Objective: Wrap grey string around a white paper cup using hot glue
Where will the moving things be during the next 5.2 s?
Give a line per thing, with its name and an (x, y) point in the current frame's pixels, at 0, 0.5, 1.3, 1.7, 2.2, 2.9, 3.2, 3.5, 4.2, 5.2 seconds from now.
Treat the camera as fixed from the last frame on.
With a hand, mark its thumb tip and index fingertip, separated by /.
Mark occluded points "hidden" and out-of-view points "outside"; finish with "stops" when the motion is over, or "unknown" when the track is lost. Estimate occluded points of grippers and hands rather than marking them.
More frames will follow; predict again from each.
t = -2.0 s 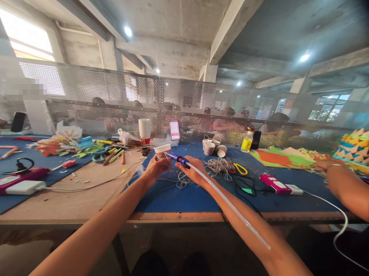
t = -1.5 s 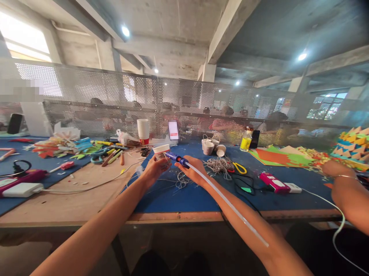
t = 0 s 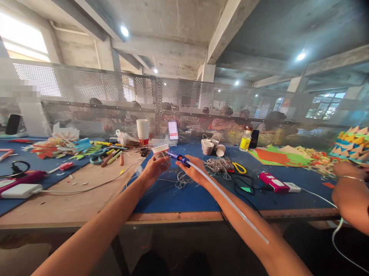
white paper cup wrapped in string: (161, 153) (161, 153) (161, 153) (161, 153) (161, 152) (165, 153) (163, 154) (165, 154) (168, 155) (170, 156)
blue hot glue gun: (180, 159) (180, 158) (181, 158) (182, 158) (188, 149) (185, 161) (183, 166) stops
left hand: (169, 158)/(168, 153) (169, 158)/(168, 152) (168, 159)/(167, 154) (167, 159)/(167, 154) (165, 157)/(168, 151) (170, 157)/(172, 153) (171, 156)/(169, 155) (172, 158)/(171, 155) (175, 159)/(175, 154) (176, 160)/(178, 156)
right hand: (177, 163)/(182, 165) (177, 163)/(182, 165) (178, 162)/(183, 164) (178, 161)/(183, 163) (183, 155)/(184, 158) (186, 164)/(191, 165) (180, 159)/(182, 161) (166, 167)/(171, 163) (177, 155)/(178, 158) (180, 153)/(182, 157)

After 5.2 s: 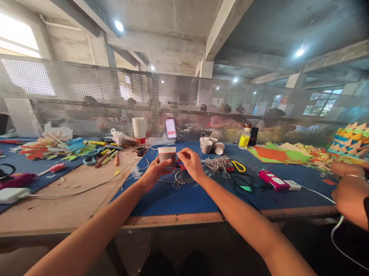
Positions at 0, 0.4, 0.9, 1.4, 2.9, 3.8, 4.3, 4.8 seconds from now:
right hand: (178, 153)/(179, 157) (178, 153)/(179, 157) (178, 153)/(179, 157) (178, 154)/(179, 158) (178, 153)/(180, 158) (180, 152)/(180, 156) (172, 158)/(177, 154) (171, 162)/(175, 155)

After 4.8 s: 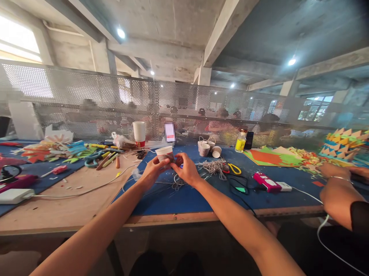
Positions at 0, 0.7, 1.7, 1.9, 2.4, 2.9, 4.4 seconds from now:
blue hot glue gun: (180, 166) (180, 166) (180, 166) (180, 169) (179, 163) (186, 147) (171, 162)
left hand: (170, 160)/(171, 154) (165, 158)/(164, 154) (164, 158)/(162, 155) (163, 157)/(161, 155) (164, 157)/(163, 155) stops
right hand: (171, 165)/(174, 158) (165, 174)/(169, 177) (175, 163)/(177, 166) (187, 162)/(190, 164) (182, 164)/(187, 168) (187, 149)/(188, 149) (173, 166)/(175, 164)

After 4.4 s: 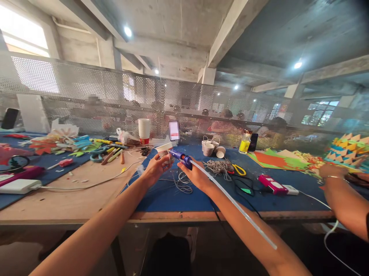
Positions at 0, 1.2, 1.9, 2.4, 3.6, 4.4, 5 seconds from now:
right hand: (179, 164)/(181, 162) (179, 163)/(184, 161) (180, 163)/(184, 162) (180, 162)/(184, 161) (182, 161)/(184, 160) (187, 160)/(187, 166) (174, 160)/(178, 161)

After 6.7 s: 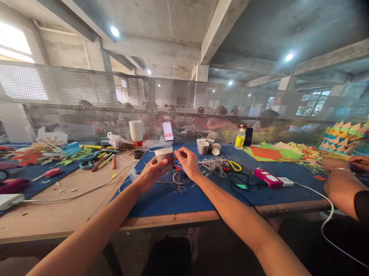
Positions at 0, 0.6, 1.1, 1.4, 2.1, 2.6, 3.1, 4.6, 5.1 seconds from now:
right hand: (175, 151)/(176, 156) (175, 152)/(176, 157) (175, 152)/(176, 157) (175, 152)/(176, 157) (172, 155)/(173, 159) (172, 156)/(173, 161) (173, 155)/(173, 161) (173, 154)/(173, 159) (168, 157)/(170, 160)

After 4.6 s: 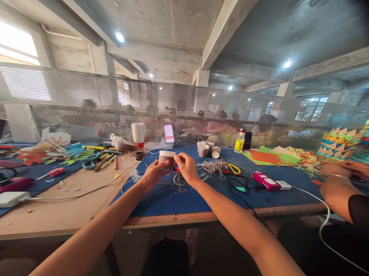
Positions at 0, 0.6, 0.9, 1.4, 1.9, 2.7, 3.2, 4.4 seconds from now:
left hand: (169, 162)/(173, 159) (167, 161)/(173, 157) (166, 161)/(172, 157) (168, 161)/(170, 158) (170, 163)/(166, 158) (169, 161)/(164, 156) (168, 161)/(162, 155) (169, 161)/(168, 156)
right hand: (175, 156)/(174, 161) (170, 159)/(172, 161) (171, 161)/(172, 162) (171, 161)/(172, 162) (173, 160)/(174, 160) (172, 158)/(175, 158) (175, 156)/(175, 157) (170, 161)/(174, 157)

